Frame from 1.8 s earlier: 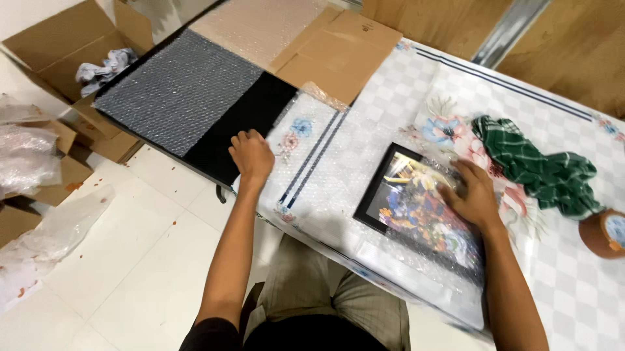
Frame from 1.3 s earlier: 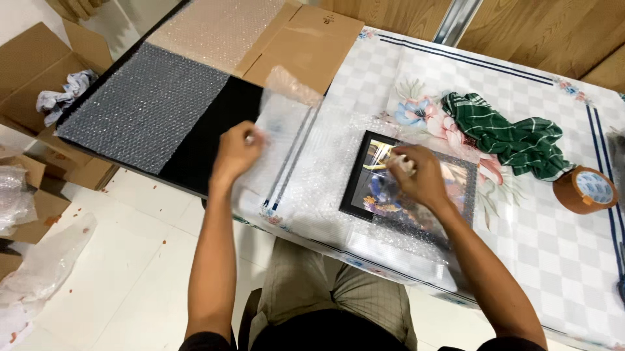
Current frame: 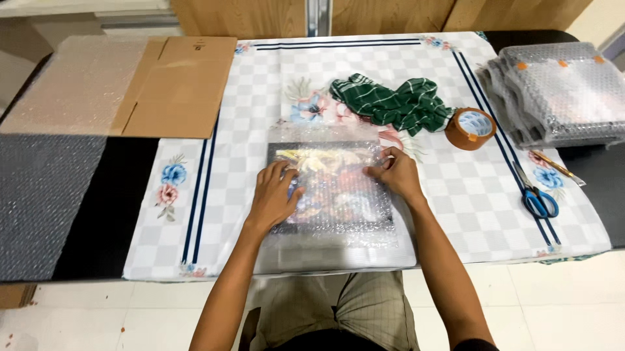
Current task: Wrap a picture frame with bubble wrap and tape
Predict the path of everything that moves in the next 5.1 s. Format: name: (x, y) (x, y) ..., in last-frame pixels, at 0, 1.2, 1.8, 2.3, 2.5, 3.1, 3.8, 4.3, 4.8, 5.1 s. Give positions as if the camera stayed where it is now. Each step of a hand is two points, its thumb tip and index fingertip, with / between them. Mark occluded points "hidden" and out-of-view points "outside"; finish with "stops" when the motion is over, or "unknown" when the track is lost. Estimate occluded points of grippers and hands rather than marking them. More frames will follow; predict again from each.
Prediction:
clear bubble wrap sheet: (330, 185) (304, 182) (322, 182) (362, 188) (363, 187) (348, 187) (325, 190) stops
left hand: (303, 190)/(297, 177) (225, 146)/(223, 141) (278, 129)/(276, 118) (374, 175)/(367, 166) (365, 187)/(364, 176) (366, 161)/(367, 150) (280, 171)/(282, 161) (299, 197)/(294, 180) (295, 197)/(298, 174) (302, 189)/(301, 179)
right hand: (366, 173)/(380, 161) (311, 205)/(316, 201) (345, 177)/(341, 175) (481, 182)/(466, 173) (486, 183)/(464, 163) (404, 173)/(406, 157) (345, 210)/(345, 179) (334, 219)/(337, 179) (329, 217)/(332, 179) (335, 213)/(336, 178)

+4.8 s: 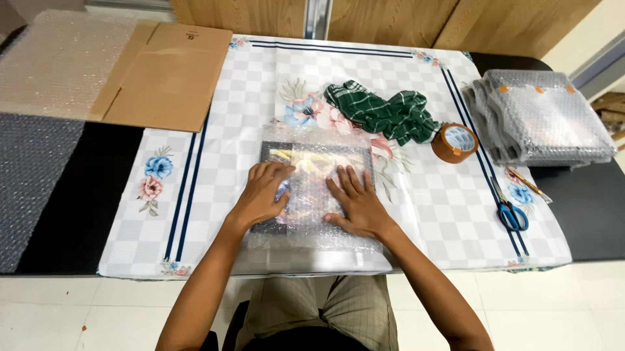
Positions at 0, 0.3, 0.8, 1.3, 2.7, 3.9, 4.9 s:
small piece of brown tape: hidden hidden hidden (457, 156) (284, 173) (290, 178) (289, 177)
left hand: (287, 195)/(292, 172) (295, 188)/(294, 178) (367, 174)/(366, 167) (432, 183)/(433, 175) (280, 170)/(281, 171) (284, 177)/(280, 181) (284, 179)/(282, 182)
right hand: (322, 217)/(326, 180) (328, 214)/(329, 179) (463, 172)/(471, 155) (456, 155)/(454, 157) (317, 196)/(315, 179) (303, 186)/(303, 179) (302, 185)/(299, 182)

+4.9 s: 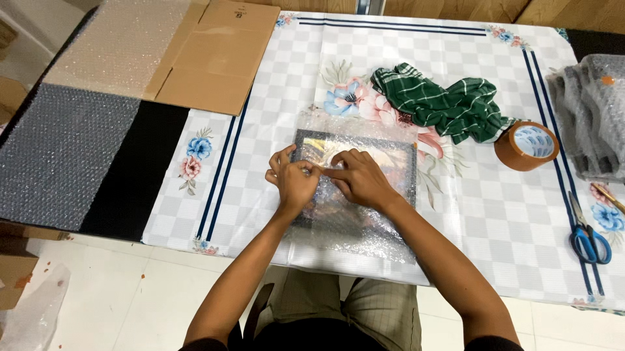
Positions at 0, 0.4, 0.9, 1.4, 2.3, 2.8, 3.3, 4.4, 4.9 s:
left hand: (316, 170)/(314, 173) (315, 174)/(315, 173) (308, 184)/(309, 171) (316, 188)/(317, 182) (306, 190)/(319, 173) (307, 185)/(313, 165) (316, 174)/(320, 169) (320, 164)/(321, 165) (315, 168)/(318, 167)
right hand: (332, 180)/(330, 177) (332, 167)/(323, 159) (330, 167)/(326, 162) (326, 171)/(320, 170) (324, 174)/(318, 150) (333, 190)/(329, 180) (329, 177)/(322, 164) (342, 170)/(338, 160) (346, 177)/(341, 165)

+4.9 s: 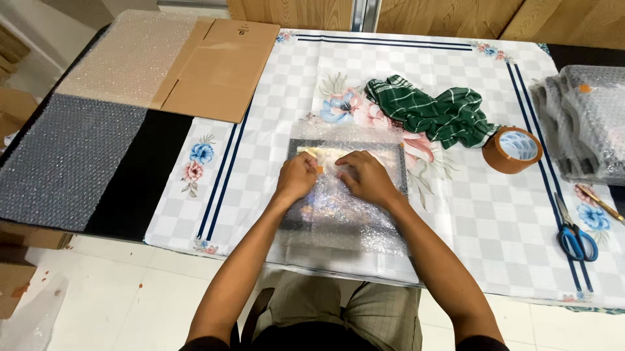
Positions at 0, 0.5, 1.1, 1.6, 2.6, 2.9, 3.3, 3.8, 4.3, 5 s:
small piece of brown tape: (319, 170) (321, 172) (322, 175) (316, 173) (306, 174) (308, 173) (311, 173) stops
left hand: (312, 169)/(315, 169) (317, 168)/(317, 169) (314, 171)/(315, 171) (302, 168)/(306, 163) (301, 176)/(306, 175) (313, 172)/(310, 168) (335, 191)/(336, 164) (298, 162)/(291, 153) (309, 147)/(314, 138) (286, 256)/(281, 208)
right hand: (341, 177)/(337, 166) (337, 181)/(334, 173) (338, 183)/(327, 179) (336, 182)/(322, 178) (329, 180)/(317, 175) (332, 179)/(322, 175) (388, 191)/(394, 172) (402, 191)/(405, 184) (381, 159)/(383, 142) (372, 260)/(386, 211)

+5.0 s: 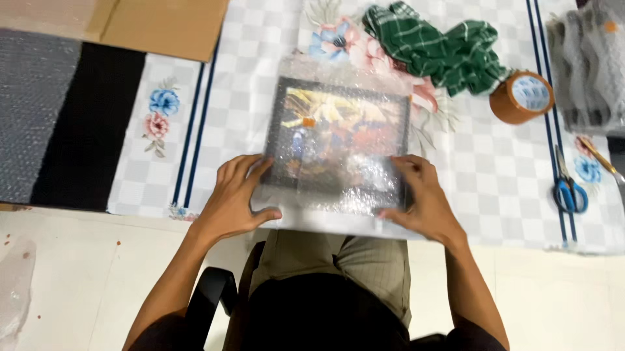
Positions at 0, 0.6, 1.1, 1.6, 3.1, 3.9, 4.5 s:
brown tape roll: (521, 98) (521, 98) (521, 98) (521, 98) (521, 98) (516, 86) (405, 84)
left hand: (282, 215)/(273, 162) (268, 193)/(265, 157) (269, 192)/(266, 156) (270, 187)/(268, 156) (363, 183)/(370, 162) (507, 107)/(495, 61) (411, 122)/(409, 35)
right hand: (376, 216)/(392, 162) (391, 205)/(393, 185) (395, 200)/(395, 186) (401, 206)/(396, 187) (417, 172)/(422, 170) (512, 109)/(519, 102) (426, 91)/(443, 55)

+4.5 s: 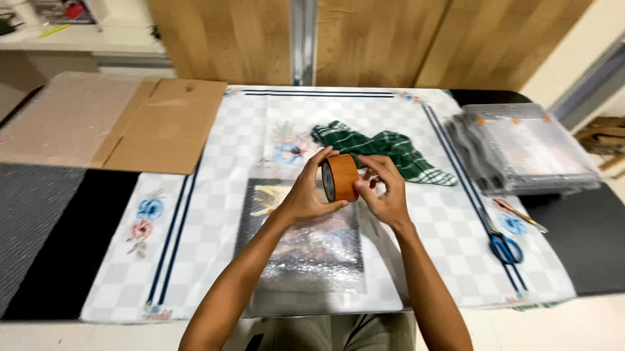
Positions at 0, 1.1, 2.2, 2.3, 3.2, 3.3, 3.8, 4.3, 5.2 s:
brown tape roll: (340, 178) (314, 201) (455, 255) (453, 255) (454, 257) (455, 257) (453, 258) (452, 257) (448, 255)
blue-handled scissors: (501, 242) (501, 242) (501, 242) (504, 243) (510, 270) (506, 266) (500, 262) (498, 261) (511, 261)
left hand: (348, 205)/(333, 147) (317, 184)/(319, 181) (469, 235)/(468, 237) (469, 235)/(468, 237) (465, 257)/(472, 242) (465, 260)/(472, 241) (462, 263)/(469, 243) (461, 263)/(469, 244) (458, 264)/(464, 239)
right hand: (353, 181)/(359, 157) (320, 180)/(322, 182) (518, 242)/(520, 235) (523, 251)/(534, 246) (533, 296)/(525, 274) (523, 291)/(515, 271) (514, 279)/(502, 264) (510, 276)/(500, 264) (520, 286)/(516, 268)

